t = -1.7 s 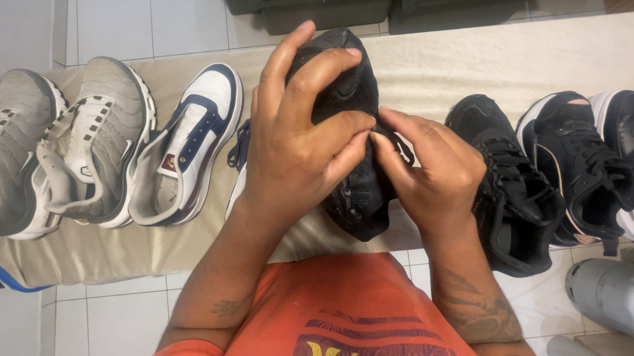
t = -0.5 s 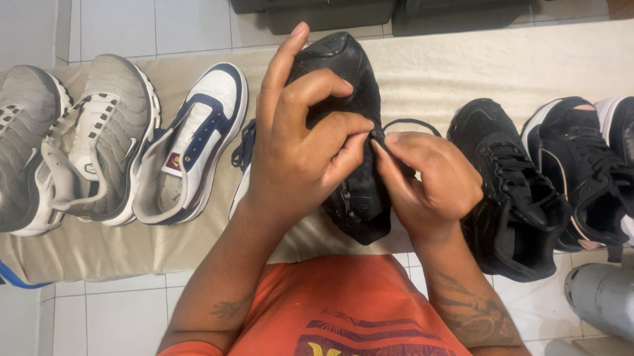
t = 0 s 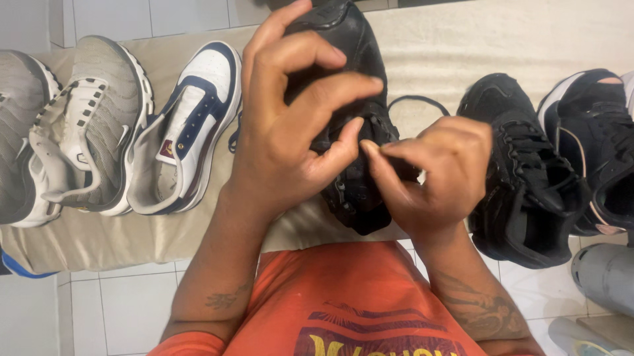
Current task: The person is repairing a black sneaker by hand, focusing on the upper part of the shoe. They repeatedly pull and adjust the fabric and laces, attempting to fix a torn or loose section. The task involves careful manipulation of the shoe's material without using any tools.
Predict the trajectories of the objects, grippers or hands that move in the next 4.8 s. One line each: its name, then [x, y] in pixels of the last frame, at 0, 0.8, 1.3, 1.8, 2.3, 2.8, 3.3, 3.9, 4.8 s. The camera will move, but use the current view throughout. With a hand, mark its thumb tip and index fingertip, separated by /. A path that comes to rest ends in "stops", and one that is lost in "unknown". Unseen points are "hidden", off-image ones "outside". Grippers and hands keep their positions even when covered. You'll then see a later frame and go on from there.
black sneaker: [349, 114] [352, 119] [356, 117] [351, 121] [353, 118] [373, 112] [404, 100] [402, 93] [388, 88]
black shoelace: [401, 101] [390, 118] [406, 112] [361, 119] [355, 122] [378, 123] [400, 96] [345, 57] [345, 57]
left hand: [354, 120]/[363, 90] [333, 129]/[347, 61] [304, 139]/[345, 64] [314, 135]/[343, 67] [322, 145]/[351, 65] [371, 156]/[366, 110] [381, 139]/[386, 123] [362, 116]/[367, 46] [368, 99]/[368, 36]
right hand: [368, 142]/[392, 147] [401, 122]/[405, 114] [430, 101]/[422, 96] [391, 129]/[402, 113] [359, 123]/[366, 125] [388, 112]/[396, 111] [411, 93]/[426, 96] [406, 119]/[387, 96] [368, 128]/[374, 87]

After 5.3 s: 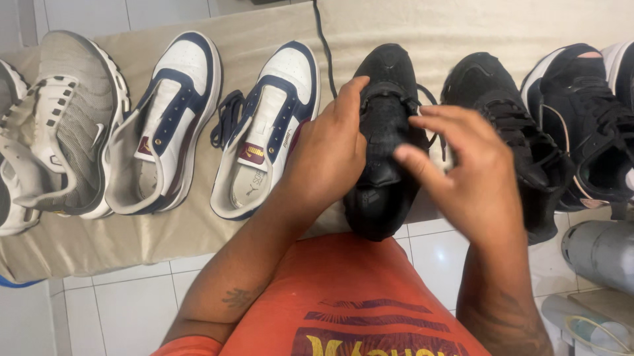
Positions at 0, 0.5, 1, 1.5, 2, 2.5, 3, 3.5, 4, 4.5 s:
black sneaker: [384, 140] [385, 134] [377, 153] [387, 169] [395, 165] [395, 166] [390, 164] [392, 164] [397, 162] [401, 161]
black shoelace: [325, 49] [393, 89] [334, 59] [374, 59] [377, 55] [370, 61] [367, 62] [360, 71] [372, 61] [361, 89]
left hand: [355, 130]/[358, 75] [365, 82]/[361, 89] [366, 106]/[365, 99] [385, 117]/[376, 107] [386, 120]/[374, 110] [385, 114]/[377, 110] [382, 115]/[373, 117] [378, 109]/[376, 99] [387, 120]/[379, 113] [399, 170]/[368, 149]
right hand: [399, 154]/[414, 118] [371, 179]/[385, 145] [377, 151]/[389, 138] [402, 113]/[392, 105] [393, 112]/[393, 110] [396, 115]/[393, 102] [397, 99]/[401, 95] [390, 112]/[391, 108] [393, 110]/[396, 101] [402, 113]/[405, 106]

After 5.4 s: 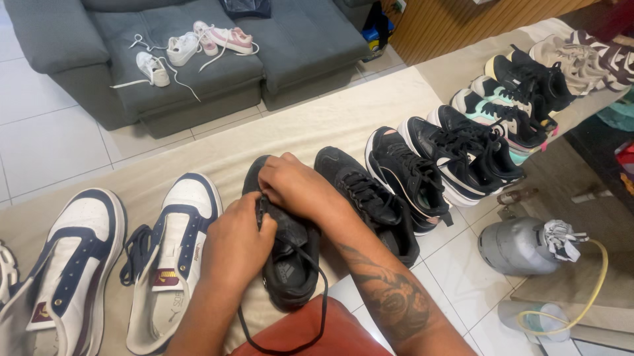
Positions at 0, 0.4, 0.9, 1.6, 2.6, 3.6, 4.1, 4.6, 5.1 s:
black sneaker: [284, 232] [282, 231] [283, 231] [281, 227] [277, 240] [276, 236] [281, 230] [268, 190] [267, 189]
black shoelace: [315, 269] [310, 264] [310, 270] [305, 256] [308, 268] [307, 258] [312, 257] [299, 293] [266, 193]
left hand: [270, 217]/[256, 202] [253, 218]/[252, 203] [250, 217]/[253, 202] [249, 219]/[252, 205] [253, 198]/[250, 201] [255, 201]/[250, 205] [257, 201]/[251, 198] [247, 203]/[235, 186] [251, 207]/[243, 202]
right hand: [270, 193]/[270, 189] [269, 190]/[267, 187] [270, 194]/[265, 185] [269, 186]/[270, 185] [262, 195]/[258, 189] [259, 197]/[262, 192] [265, 195]/[263, 186] [294, 206]/[287, 157] [290, 197]/[293, 191]

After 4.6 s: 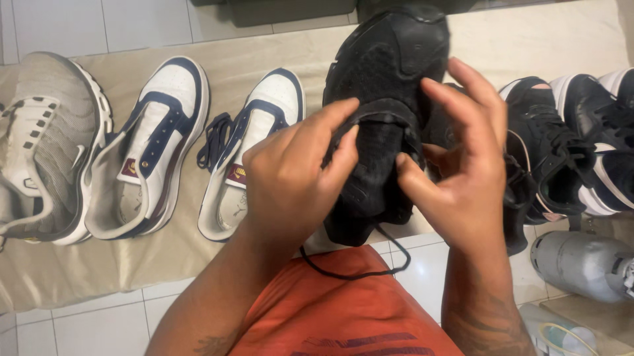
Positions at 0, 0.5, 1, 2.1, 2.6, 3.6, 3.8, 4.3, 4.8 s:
black sneaker: [381, 127] [379, 123] [378, 127] [375, 144] [373, 144] [346, 128] [345, 127] [348, 130] [359, 140]
black shoelace: [381, 269] [377, 130] [385, 138] [380, 146] [377, 149] [371, 137] [372, 133] [374, 133] [388, 136]
left hand: [351, 134]/[345, 108] [354, 141]/[348, 132] [360, 151]/[365, 136] [364, 155]/[359, 140] [369, 160]/[362, 131] [353, 139]/[344, 133] [360, 137]/[354, 128] [358, 130]/[350, 124] [362, 154]/[366, 126]
right hand: [399, 156]/[425, 88] [398, 142]/[410, 137] [398, 147]/[409, 142] [391, 162]/[406, 146] [388, 160]/[402, 144] [366, 147]/[389, 141] [367, 140]/[382, 133] [369, 139]/[382, 139] [387, 144]/[399, 132]

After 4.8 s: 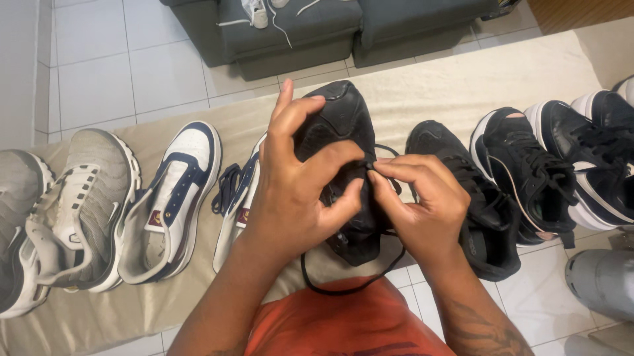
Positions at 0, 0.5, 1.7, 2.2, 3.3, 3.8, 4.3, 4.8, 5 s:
black sneaker: [347, 170] [337, 161] [330, 153] [330, 154] [329, 149] [328, 147] stops
black shoelace: [371, 164] [379, 178] [349, 151] [353, 158] [346, 151] [352, 152] [366, 156] [358, 142] [358, 135]
left hand: [350, 181]/[348, 158] [342, 160]/[339, 155] [334, 156]/[331, 152] [338, 161]/[335, 160] [339, 152]/[328, 156] [336, 154]/[329, 154] [330, 154]/[322, 153] [330, 147]/[321, 150] [332, 140]/[322, 142]
right hand: [374, 171]/[382, 160] [384, 184]/[392, 177] [353, 156]/[364, 151] [357, 164]/[369, 166] [349, 153]/[359, 156] [353, 166]/[367, 164] [362, 160]/[374, 159] [364, 131]/[372, 131] [368, 124]/[372, 122]

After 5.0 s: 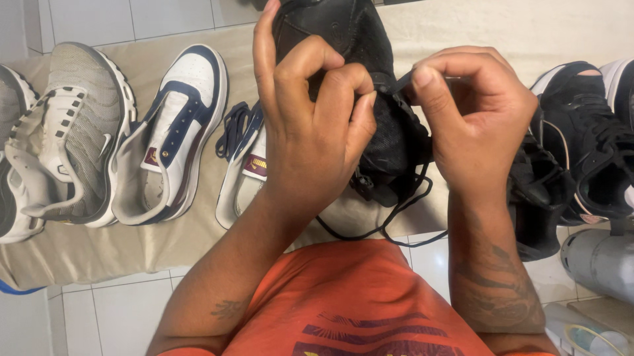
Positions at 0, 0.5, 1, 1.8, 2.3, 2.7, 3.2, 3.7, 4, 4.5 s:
black sneaker: [365, 91] [366, 90] [375, 96] [357, 135] [359, 137] [361, 139] [364, 140] [361, 140] [363, 140] [366, 133]
black shoelace: [404, 83] [390, 84] [399, 95] [404, 207] [403, 212] [402, 211] [406, 212] stops
left hand: [370, 87]/[360, 88] [379, 88]/[367, 83] [392, 106]/[384, 96] [360, 78]/[365, 54] [365, 81]/[363, 58] [369, 81]/[365, 72] [372, 62]/[364, 62] [369, 61]/[358, 60] [370, 61]/[362, 62] [365, 70]/[367, 32]
right hand: [421, 69]/[426, 67] [396, 95]/[410, 82] [402, 96]/[413, 87] [378, 80]/[385, 70] [378, 80]/[379, 71] [375, 79]/[380, 76] [380, 88]/[380, 70] [378, 86]/[385, 75] [383, 78]/[386, 75] [382, 73]/[386, 69]

